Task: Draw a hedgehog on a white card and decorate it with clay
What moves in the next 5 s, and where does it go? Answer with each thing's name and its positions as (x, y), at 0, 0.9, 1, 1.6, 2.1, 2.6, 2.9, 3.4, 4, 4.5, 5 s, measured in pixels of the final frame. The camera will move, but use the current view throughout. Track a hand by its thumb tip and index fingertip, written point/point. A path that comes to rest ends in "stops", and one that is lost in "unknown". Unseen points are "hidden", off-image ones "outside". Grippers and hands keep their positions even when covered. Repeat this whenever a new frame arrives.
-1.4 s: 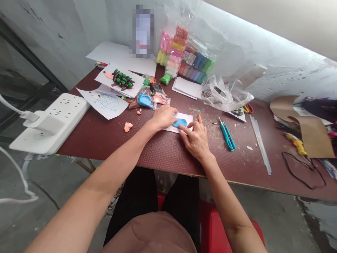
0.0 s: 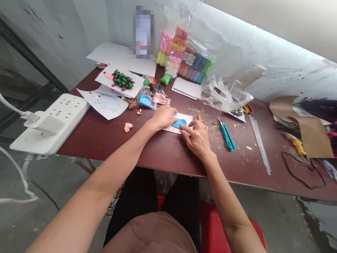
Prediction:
left hand: (175, 119)/(176, 114) (179, 125)/(181, 128) (179, 124)/(181, 128) (179, 124)/(182, 128) (178, 122)/(181, 124) unknown
right hand: (182, 130)/(180, 127) (193, 133)/(182, 128) (193, 133)/(182, 128) (193, 132)/(182, 126) (195, 129)/(184, 121) (195, 126)/(184, 119) (192, 126)/(182, 121) (190, 125)/(180, 120) (189, 125)/(179, 118) (178, 125)/(175, 119) (181, 128)/(178, 123)

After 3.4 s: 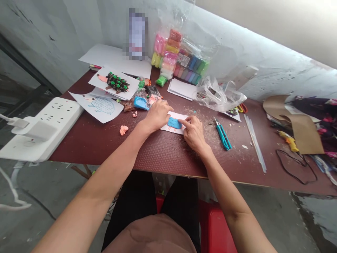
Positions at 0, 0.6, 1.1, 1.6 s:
left hand: (169, 114)/(174, 113) (166, 117)/(168, 115) (162, 115)/(166, 116) (161, 116)/(166, 116)
right hand: (186, 126)/(177, 121) (186, 126)/(176, 119) (175, 126)/(172, 120) (177, 129)/(175, 124)

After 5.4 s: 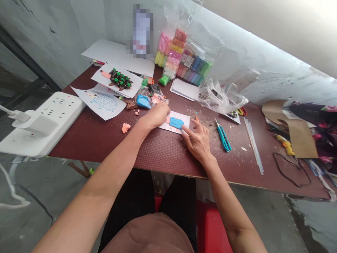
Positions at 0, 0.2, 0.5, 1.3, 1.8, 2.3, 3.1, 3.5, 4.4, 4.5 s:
right hand: (183, 133)/(181, 127) (183, 129)/(181, 127) (177, 125)/(177, 128) (181, 128)/(172, 129) (181, 128)/(170, 127) (179, 127)/(169, 126) (177, 128)/(167, 126) (180, 128)/(170, 127) (187, 130)/(177, 129) (188, 130)/(178, 129)

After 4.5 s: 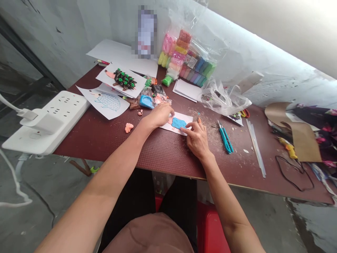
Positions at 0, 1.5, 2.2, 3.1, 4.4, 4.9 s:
left hand: (168, 117)/(173, 116) (172, 118)/(174, 116) (166, 115)/(173, 115) (169, 118)/(175, 117) (170, 118)/(175, 117) (156, 96)/(163, 95)
right hand: (190, 131)/(180, 129) (180, 124)/(172, 122) (182, 123)/(173, 120) (188, 124)/(178, 120) (184, 126)/(175, 122) (191, 127)/(180, 124)

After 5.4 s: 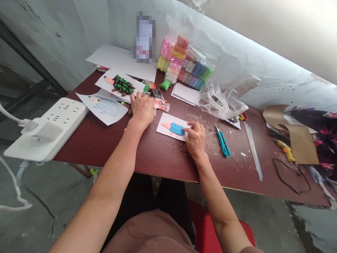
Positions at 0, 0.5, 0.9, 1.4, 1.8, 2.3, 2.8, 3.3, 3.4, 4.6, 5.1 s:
packet of blue clay: hidden hidden (156, 111) (161, 114) (161, 114) (165, 114) (166, 116) (166, 115) (166, 115) hidden (148, 114)
left hand: (154, 106)/(157, 102) (152, 106)/(156, 105) (158, 104)/(161, 104) (163, 107)/(167, 107) (161, 107)/(168, 108) (164, 103)/(171, 105) (165, 103)/(172, 105) (165, 103)/(172, 105) (165, 104)/(172, 105) (159, 101)/(164, 103) (172, 117)/(174, 119)
right hand: (191, 132)/(181, 130) (191, 132)/(181, 130) (174, 120)/(170, 120) (173, 114)/(164, 112) (163, 120)/(160, 116) (160, 120)/(162, 119) unknown

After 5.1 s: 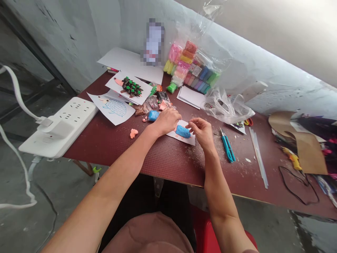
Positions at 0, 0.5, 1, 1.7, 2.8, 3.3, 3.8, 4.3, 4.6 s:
right hand: (188, 122)/(188, 124) (184, 125)/(184, 126) (184, 126)/(181, 127) (191, 130)/(182, 127) (191, 131)/(180, 126) (191, 131)/(181, 126) (193, 132)/(183, 128) (195, 134)/(185, 129) (196, 135)/(186, 129)

